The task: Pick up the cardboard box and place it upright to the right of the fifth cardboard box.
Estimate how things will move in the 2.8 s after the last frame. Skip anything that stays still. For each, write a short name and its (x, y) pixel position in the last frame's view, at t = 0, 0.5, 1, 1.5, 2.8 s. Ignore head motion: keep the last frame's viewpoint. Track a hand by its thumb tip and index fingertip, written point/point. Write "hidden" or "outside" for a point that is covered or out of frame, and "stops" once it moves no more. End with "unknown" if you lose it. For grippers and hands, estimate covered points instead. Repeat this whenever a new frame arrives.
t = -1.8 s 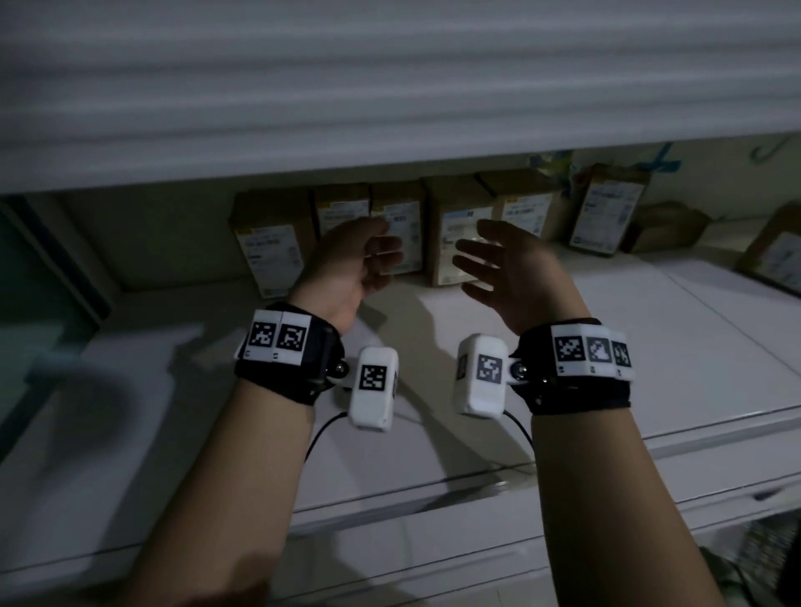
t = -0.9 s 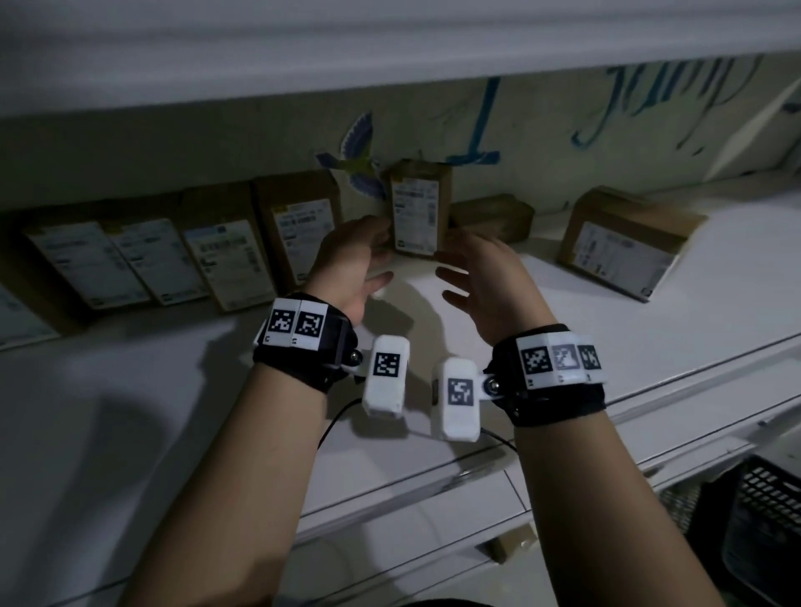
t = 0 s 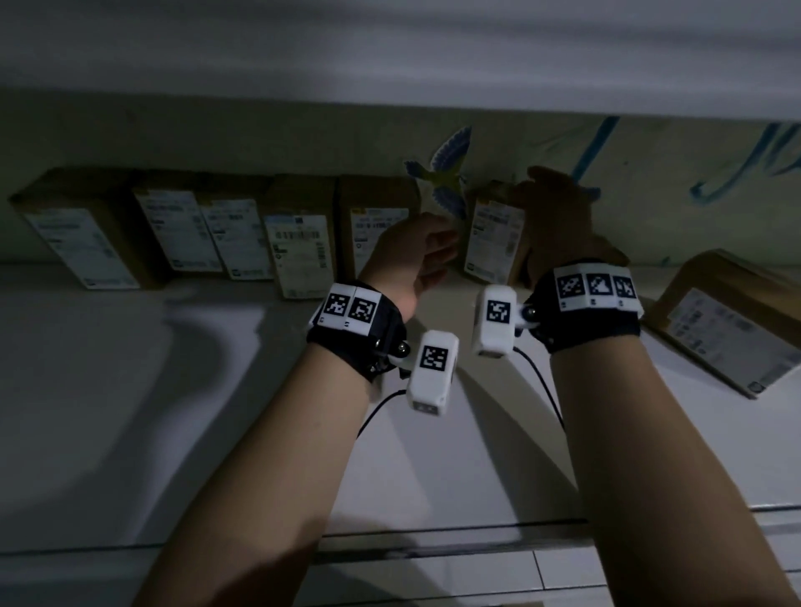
small narrow cardboard box with white label: (498, 235) (493, 244) (519, 256) (513, 262) (486, 240)
left hand: (445, 225)/(455, 226) (445, 226)/(455, 228) (459, 234)/(458, 231) (495, 234)/(516, 252) (451, 226)/(465, 239)
right hand: (515, 186)/(532, 174) (487, 226)/(508, 201) (558, 214)/(581, 193) (573, 226)/(551, 222) (484, 257)/(502, 238)

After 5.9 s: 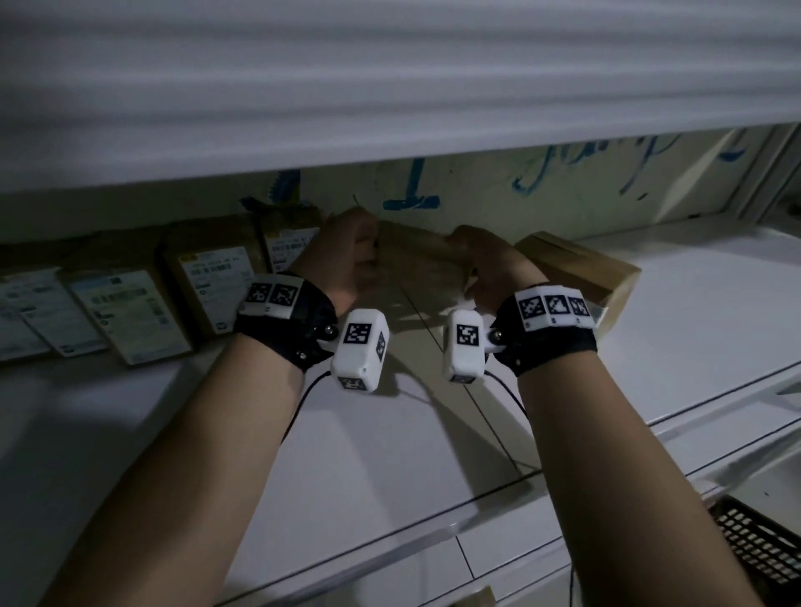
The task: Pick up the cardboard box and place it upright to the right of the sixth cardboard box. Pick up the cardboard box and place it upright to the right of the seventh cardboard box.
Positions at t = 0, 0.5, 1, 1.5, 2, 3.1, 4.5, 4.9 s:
small slim cardboard box with white label: (421, 254) (396, 266) (380, 275) (387, 225) (394, 242) (358, 247) (350, 243) (350, 243)
left hand: (372, 227)/(381, 231) (352, 278)/(360, 234) (347, 272)/(339, 257) (357, 258)/(363, 265) (364, 288)/(365, 268) (312, 246)/(324, 252) (468, 237)/(482, 248) (457, 254)/(466, 256)
right hand: (451, 237)/(443, 247) (453, 266)/(439, 268) (451, 261)/(436, 253) (406, 266)/(433, 226) (401, 251)/(422, 231) (366, 253)/(373, 237) (484, 226)/(492, 225) (600, 227)/(605, 212)

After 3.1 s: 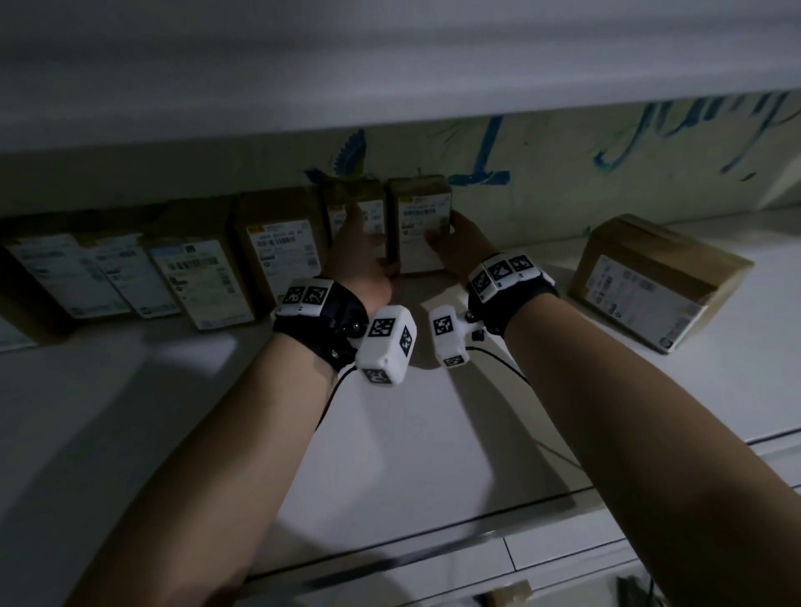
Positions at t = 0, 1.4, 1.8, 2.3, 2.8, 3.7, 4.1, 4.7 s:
larger cardboard box with white label: (658, 280) (658, 280) (658, 280) (633, 279) (603, 279) (487, 286) (403, 284) (411, 294)
left hand: (375, 221)/(384, 228) (553, 217)/(567, 230) (534, 236)/(544, 238) (516, 252)/(529, 255) (508, 268)/(518, 273) (450, 291)/(446, 283) (350, 305)/(375, 298) (359, 291)/(375, 293)
right hand: (428, 231)/(434, 214) (575, 205)/(579, 204) (722, 211)/(725, 193) (642, 274)/(696, 240) (610, 305)/(680, 261) (519, 331)/(500, 303) (428, 333)/(424, 286) (429, 313)/(458, 283)

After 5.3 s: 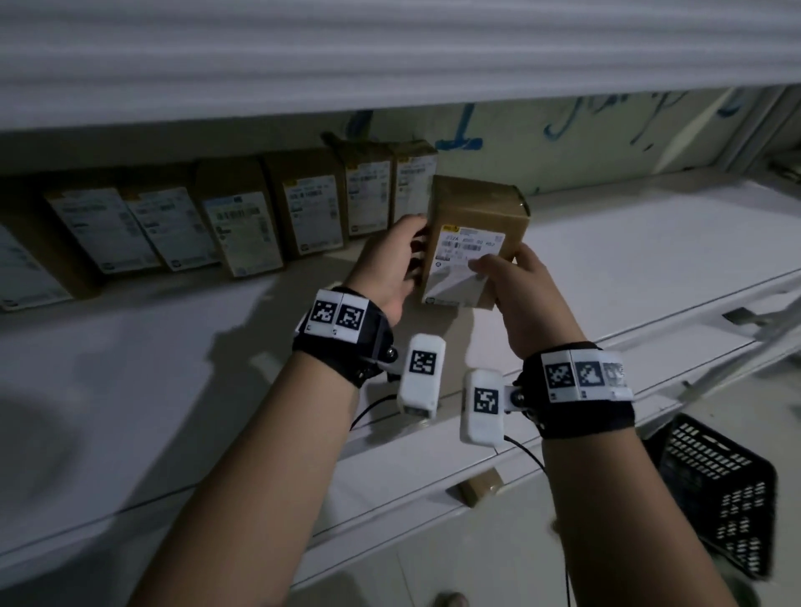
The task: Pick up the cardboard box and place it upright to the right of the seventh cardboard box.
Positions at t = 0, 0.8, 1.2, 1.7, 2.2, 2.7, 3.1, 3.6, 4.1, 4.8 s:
larger cardboard box with white label: (472, 242) (505, 216) (503, 221) (500, 213) (531, 188) (514, 171) (484, 180) (479, 179) (473, 179) (471, 179)
left hand: (424, 221)/(441, 231) (409, 201)/(415, 200) (340, 195)/(347, 197) (452, 202)/(454, 206) (486, 185)/(486, 189) (495, 192)/(490, 193) (368, 154)/(372, 172) (279, 179)/(270, 202) (286, 194)/(264, 205) unknown
right hand: (477, 269)/(479, 250) (465, 218)/(525, 201) (481, 242)/(511, 178) (478, 231)/(526, 172) (496, 208)/(539, 175) (474, 170)/(517, 149) (458, 171)/(502, 155) (453, 166)/(485, 154) (452, 170)/(486, 155) unknown

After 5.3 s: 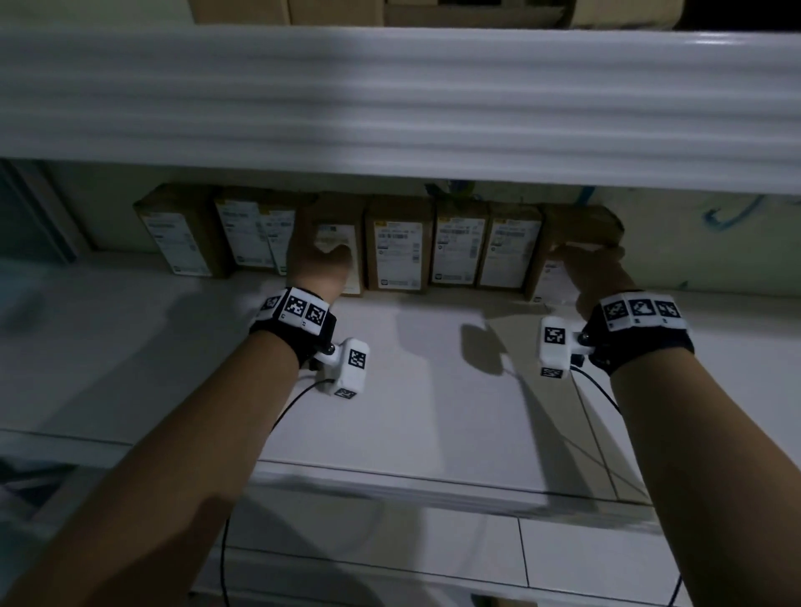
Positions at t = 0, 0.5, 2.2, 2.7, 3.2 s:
left hand: (340, 248)/(315, 203) (329, 257)/(309, 235) (226, 245)/(232, 252) (318, 284)/(322, 296) (330, 308)/(321, 307)
right hand: (547, 245)/(604, 252) (431, 253)/(433, 262) unknown

